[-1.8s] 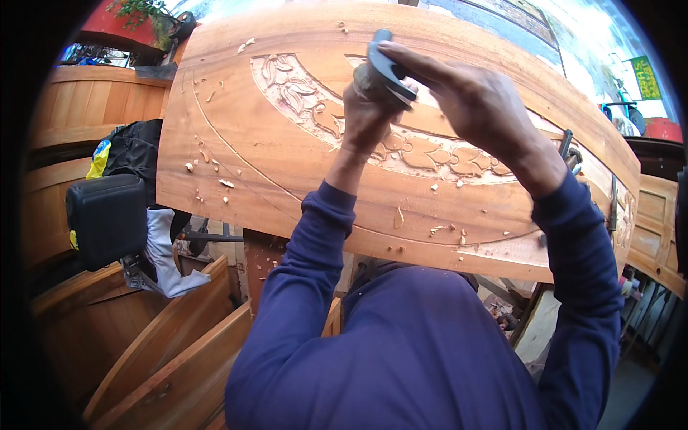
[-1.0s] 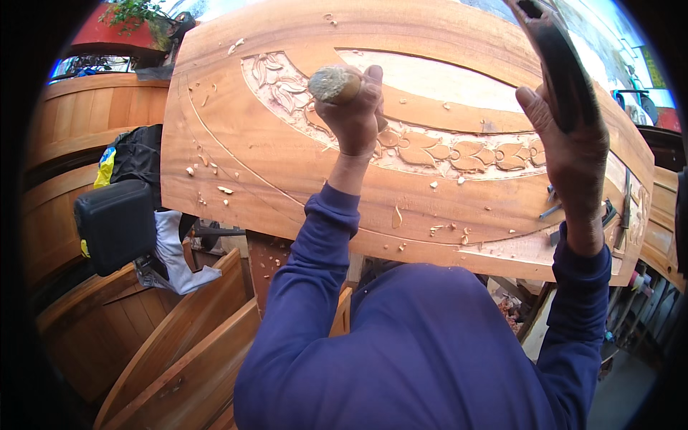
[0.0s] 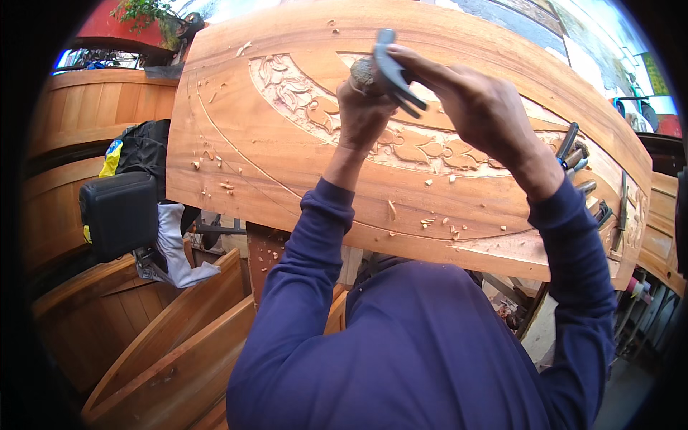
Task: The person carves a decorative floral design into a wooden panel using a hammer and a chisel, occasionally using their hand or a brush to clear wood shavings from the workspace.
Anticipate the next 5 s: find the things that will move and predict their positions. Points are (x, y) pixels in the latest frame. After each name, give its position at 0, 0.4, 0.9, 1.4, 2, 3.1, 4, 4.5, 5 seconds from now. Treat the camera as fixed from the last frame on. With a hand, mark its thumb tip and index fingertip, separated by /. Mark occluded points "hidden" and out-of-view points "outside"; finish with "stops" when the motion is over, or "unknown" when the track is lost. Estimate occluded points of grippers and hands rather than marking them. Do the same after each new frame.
claw hammer: (393, 73) (538, 84) hidden hidden (441, 90) (476, 199) (543, 197) (543, 187) (541, 185)
wooden-handled flat chisel: (365, 77) (356, 78) (349, 74) (346, 79) (309, 101) (392, 160) (496, 152) (491, 146) (477, 127)
left hand: (406, 83)/(397, 79) (390, 76)/(378, 81) (382, 79)/(371, 84) (373, 84)/(363, 87) (330, 89)/(329, 86) (417, 173)/(386, 141) (508, 164)/(498, 132) (501, 160)/(489, 129) (490, 143)/(473, 110)
right hand: (454, 88)/(406, 56) (509, 112)/(526, 65) unknown

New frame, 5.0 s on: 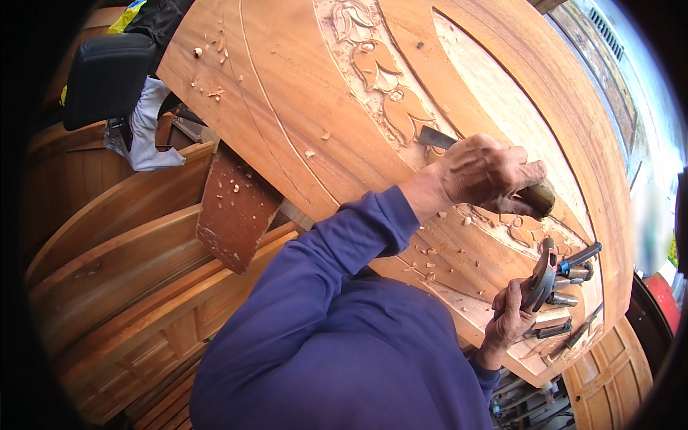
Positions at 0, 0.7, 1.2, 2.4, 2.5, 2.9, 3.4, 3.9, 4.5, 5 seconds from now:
claw hammer: (540, 279) (551, 243) (586, 269) (598, 239) (628, 249) (592, 158) (562, 239) (515, 282) (572, 300) (520, 289)
wooden-handled flat chisel: (527, 191) (528, 201) (524, 203) (523, 177) (528, 170) (527, 118) (497, 243) (395, 120) (529, 152) (486, 257)
left hand: (527, 215)/(535, 173) (528, 223)/(539, 177) (525, 224)/(538, 176) (535, 203)/(536, 141) (539, 196)/(537, 132) (547, 143)/(526, 83) (494, 232)/(514, 205) (430, 137)/(428, 108) (548, 180)/(542, 132) (479, 272)/(512, 240)
right hand: (515, 284)/(525, 271) (537, 244)/(569, 231) (551, 236)/(593, 226) (558, 228)/(591, 209) (563, 219)/(590, 199) (566, 162)/(584, 141) (532, 240)/(549, 227) (488, 285)/(516, 272) (550, 284)/(565, 274) (493, 284)/(528, 280)

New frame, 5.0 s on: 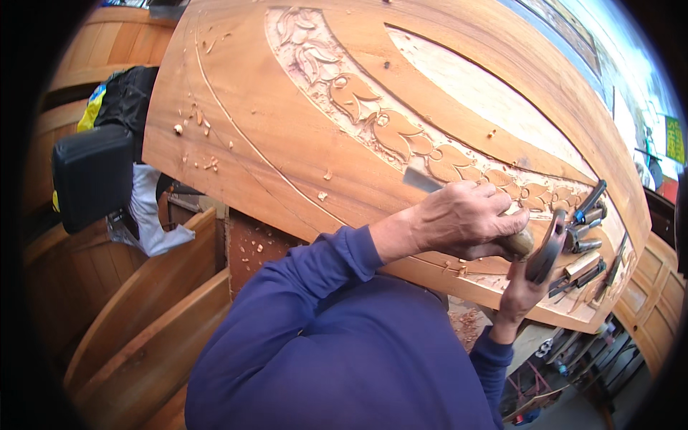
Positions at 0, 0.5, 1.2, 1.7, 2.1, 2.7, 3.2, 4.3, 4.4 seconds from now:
claw hammer: (546, 253) (503, 298) (515, 294) (510, 279) (518, 308) (537, 339) (436, 287) (522, 312) (534, 315)
wooden-handled flat chisel: (507, 238) (488, 239) (487, 237) (485, 236) (478, 239) (465, 237) (418, 227) (485, 232) (483, 230)
left hand: (506, 252)/(525, 214) (479, 265)/(490, 224) (478, 261)/(490, 218) (476, 261)/(490, 219) (468, 263)/(481, 219) (446, 269)/(467, 218) (388, 254)/(432, 211) (473, 261)/(470, 207) (471, 262)/(468, 206)
right hand: (521, 257)/(551, 242) (475, 295)/(509, 288) (475, 275)/(516, 273) (488, 270)/(518, 269) (482, 271)/(509, 268) (502, 290)/(501, 297) (428, 273)/(432, 280) (497, 295)/(533, 297) (505, 293)/(540, 294)

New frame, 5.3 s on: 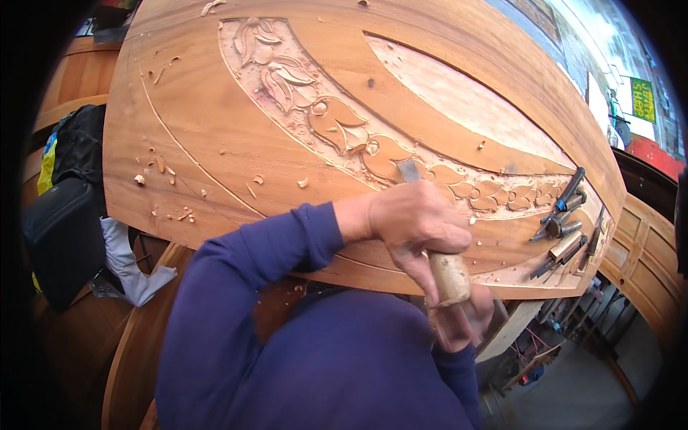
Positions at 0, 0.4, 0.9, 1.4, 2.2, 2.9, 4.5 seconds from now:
claw hammer: (460, 320) (481, 316) (501, 265) (504, 258) (510, 252) (552, 248) (510, 239)
wooden-handled flat chisel: (445, 269) (414, 294) (355, 189) (457, 241) (429, 167) (535, 191) (315, 188)
left hand: (426, 301)/(436, 243) (412, 293)/(416, 244) (390, 206)/(349, 137) (461, 251)/(453, 202) (461, 191)/(428, 139) (546, 212)/(525, 184) (318, 185)/(286, 151)
right hand: (447, 304)/(463, 295) (467, 277)/(477, 276) (481, 270)/(515, 255) (488, 271)/(511, 245) (493, 262)/(521, 238) (532, 262)/(543, 240) (488, 257)/(513, 225)

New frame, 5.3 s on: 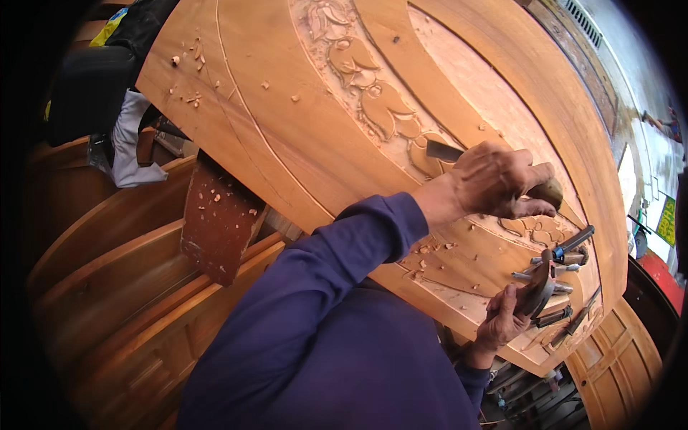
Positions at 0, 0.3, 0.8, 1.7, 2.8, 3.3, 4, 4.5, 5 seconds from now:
claw hammer: (536, 287) (543, 281) (558, 220) (572, 219) (546, 230) (557, 229) (538, 236) (549, 257) (538, 245)
wooden-handled flat chisel: (536, 190) (534, 165) (534, 174) (533, 206) (524, 188) (518, 189) (509, 204) (517, 215) (513, 205)
left hand: (544, 216)/(539, 180) (548, 191)/(537, 153) (549, 200)/(539, 161) (545, 237)/(552, 195) (530, 212)/(534, 167) (522, 211)/(531, 171) (509, 224)/(523, 183) (517, 239)/(530, 200) (515, 229)/(530, 187)
right hand: (509, 288)/(519, 281) (515, 284)/(533, 272) (535, 218)/(564, 199) (545, 222)/(563, 212) (520, 227)/(554, 212) (519, 214)/(559, 196) (510, 232)/(534, 220) (518, 251)/(541, 244) (516, 236)/(543, 228)

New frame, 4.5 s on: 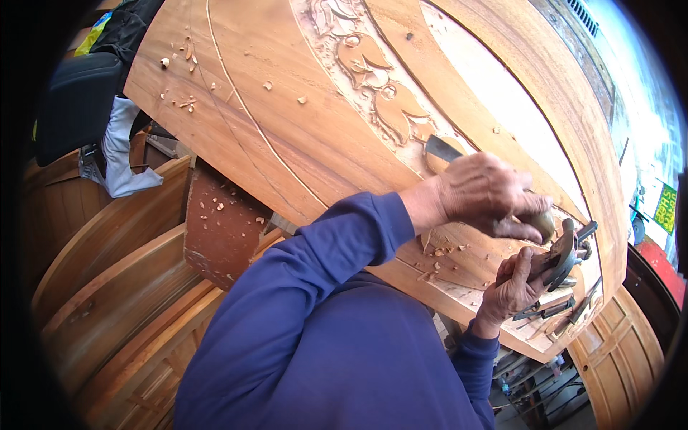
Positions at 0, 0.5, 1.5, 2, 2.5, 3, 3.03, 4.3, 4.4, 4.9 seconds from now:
claw hammer: (558, 258) (549, 247) (583, 250) (632, 248) (630, 218) (601, 203) (602, 204) (526, 255) (508, 260) (530, 254)
wooden-handled flat chisel: (531, 219) (529, 212) (534, 186) (537, 181) (542, 154) (542, 193) (549, 205) (470, 257) (457, 256) (301, 119)
left hand: (531, 243)/(543, 205) (530, 236)/(545, 194) (538, 210)/(551, 167) (543, 210)/(558, 156) (550, 182)/(557, 120) (552, 210)/(568, 157) (555, 228)/(577, 178) (474, 273)/(496, 233) (462, 266)/(473, 223) (323, 121)/(303, 96)
right hand: (529, 252)/(550, 244) (528, 238)/(554, 231) (538, 225)/(573, 216) (590, 220)/(627, 215) (574, 199)/(600, 179) (561, 206)/(601, 186) (564, 215)/(603, 198) (500, 261)/(534, 241) (484, 268)/(521, 247) (498, 259)/(541, 237)

